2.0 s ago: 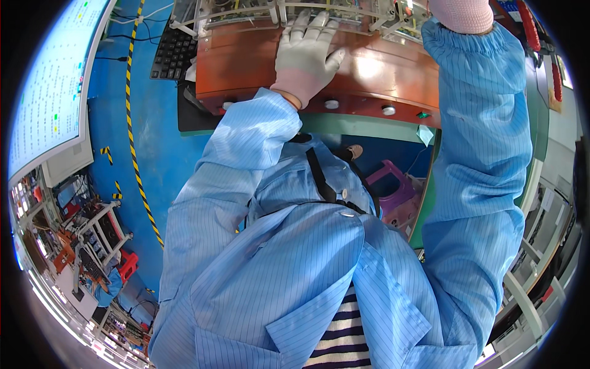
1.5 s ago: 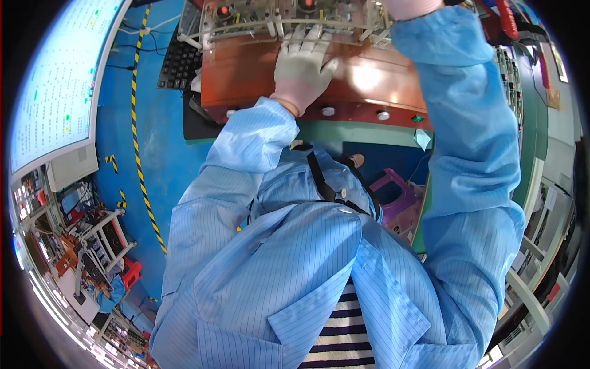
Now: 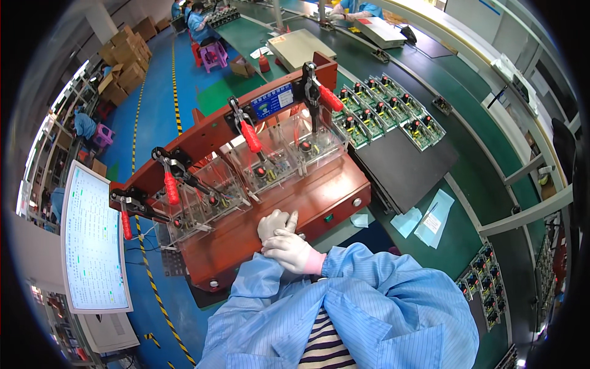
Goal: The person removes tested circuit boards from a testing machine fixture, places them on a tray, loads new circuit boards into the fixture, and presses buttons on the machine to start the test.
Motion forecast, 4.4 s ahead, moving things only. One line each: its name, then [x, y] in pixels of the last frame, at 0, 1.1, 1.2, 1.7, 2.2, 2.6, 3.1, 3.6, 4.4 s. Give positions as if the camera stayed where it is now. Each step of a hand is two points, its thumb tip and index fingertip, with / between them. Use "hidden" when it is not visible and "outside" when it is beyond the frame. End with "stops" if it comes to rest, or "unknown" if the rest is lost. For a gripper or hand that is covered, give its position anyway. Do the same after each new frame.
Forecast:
left hand: [296, 215]/[286, 224] [301, 215]/[290, 223] [301, 215]/[290, 223] [302, 216]/[293, 223] [306, 211]/[298, 217] stops
right hand: [278, 261]/[265, 254] [281, 261]/[267, 254] [282, 260]/[268, 254] [285, 258]/[270, 253] [290, 254]/[275, 249] [294, 254]/[278, 248] stops

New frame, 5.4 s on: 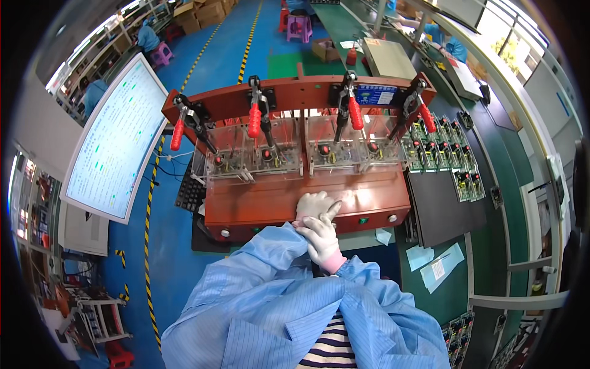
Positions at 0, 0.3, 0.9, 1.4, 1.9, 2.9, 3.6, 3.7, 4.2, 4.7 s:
left hand: [331, 223]/[332, 207] [336, 209]/[325, 211] [331, 207]/[319, 205] [332, 204]/[318, 205] [332, 206]/[318, 207] [329, 221]/[329, 202] [340, 208]/[331, 210] [340, 207]/[332, 211] [334, 220]/[331, 209] [331, 220]/[330, 207]

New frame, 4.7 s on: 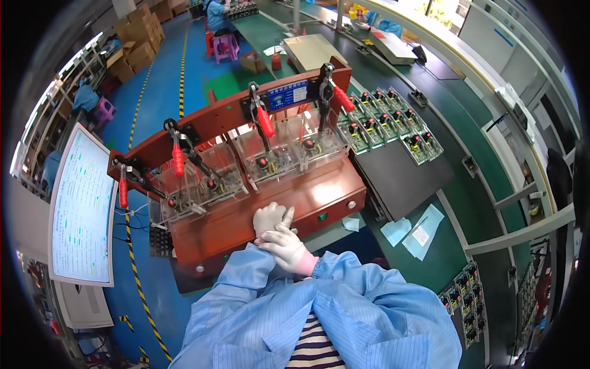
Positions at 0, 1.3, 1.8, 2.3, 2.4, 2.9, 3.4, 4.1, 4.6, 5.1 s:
left hand: [294, 226]/[289, 214] [293, 218]/[281, 218] [294, 218]/[285, 216] [300, 207]/[291, 214] stops
right hand: [273, 255]/[260, 245] [271, 255]/[259, 245] [275, 254]/[262, 245] [285, 250]/[270, 242] stops

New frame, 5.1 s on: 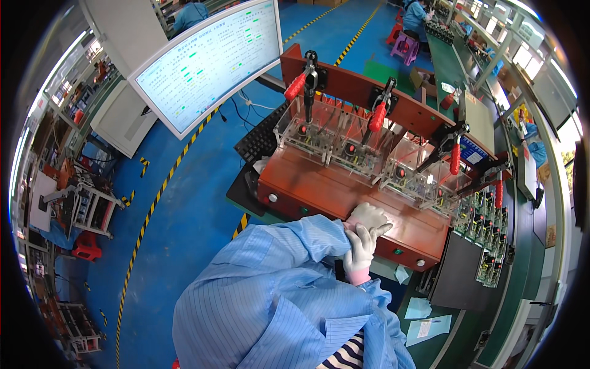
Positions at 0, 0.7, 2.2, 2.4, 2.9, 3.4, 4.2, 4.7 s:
left hand: [387, 229]/[375, 226] [379, 232]/[372, 226] [380, 226]/[369, 222] [379, 227]/[369, 222] [369, 230]/[373, 220] [364, 224]/[371, 208] [382, 215]/[371, 208] [379, 276]/[377, 268]
right hand: [350, 249]/[348, 232] [347, 246]/[345, 231] [338, 243]/[340, 227] [338, 243]/[339, 227] [338, 243]/[338, 228] [335, 233]/[337, 223] [351, 345]/[355, 341] outside

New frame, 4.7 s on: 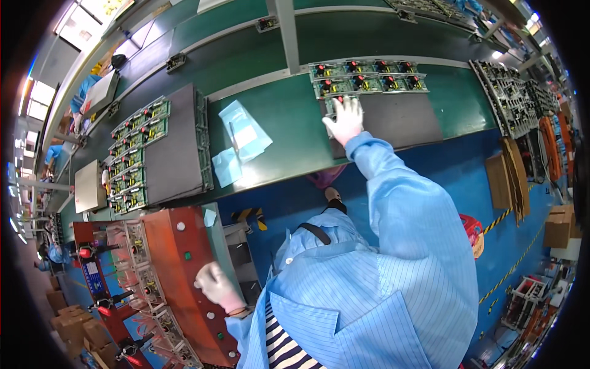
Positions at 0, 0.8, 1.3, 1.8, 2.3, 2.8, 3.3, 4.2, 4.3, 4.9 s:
green circuit board: [338, 104] [417, 101] [418, 100] [420, 97] [420, 97] [420, 97] [420, 97] [420, 97] [420, 97] hidden
green circuit board: [339, 125] [422, 118] [425, 116] [428, 113] [428, 113] [428, 113] [428, 113] [428, 113] [428, 113] hidden
left hand: [213, 264]/[211, 265] [291, 190]/[287, 193] [321, 164]/[316, 162] [320, 162]/[309, 159] [329, 166]/[321, 162] [318, 165]/[313, 161] [308, 168]/[309, 162] [299, 192]/[297, 190] [292, 212]/[290, 210] [261, 247]/[259, 244]
right hand: [325, 119]/[335, 100] [412, 117]/[411, 102] [414, 115]/[412, 100] [445, 127]/[443, 132] [439, 128]/[438, 136] [434, 128]/[434, 135] [394, 151]/[408, 139] [343, 142]/[345, 141] [331, 141]/[332, 141] [294, 159]/[296, 161]

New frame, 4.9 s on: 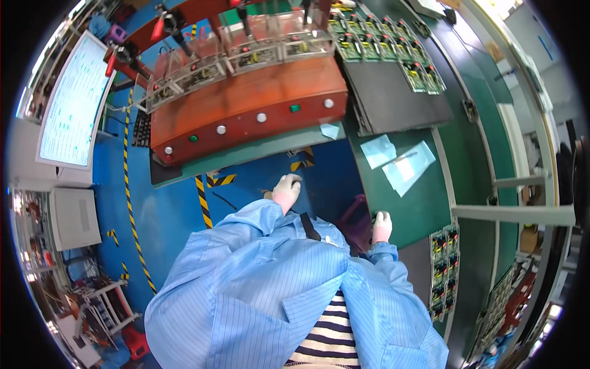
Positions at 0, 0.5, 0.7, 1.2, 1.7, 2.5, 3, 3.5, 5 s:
left hand: [296, 182]/[298, 179] [269, 153]/[267, 148] [270, 156]/[267, 150] [266, 152]/[263, 150] [265, 152]/[261, 151] [267, 154]/[264, 151] [270, 148]/[266, 159] [273, 146]/[271, 156] [270, 149]/[269, 162]
right hand: [379, 212]/[376, 212] [340, 169]/[336, 170] [343, 148]/[338, 155] [337, 136]/[334, 145] [330, 134]/[325, 139] [327, 135]/[326, 144] [305, 147]/[308, 156] stops

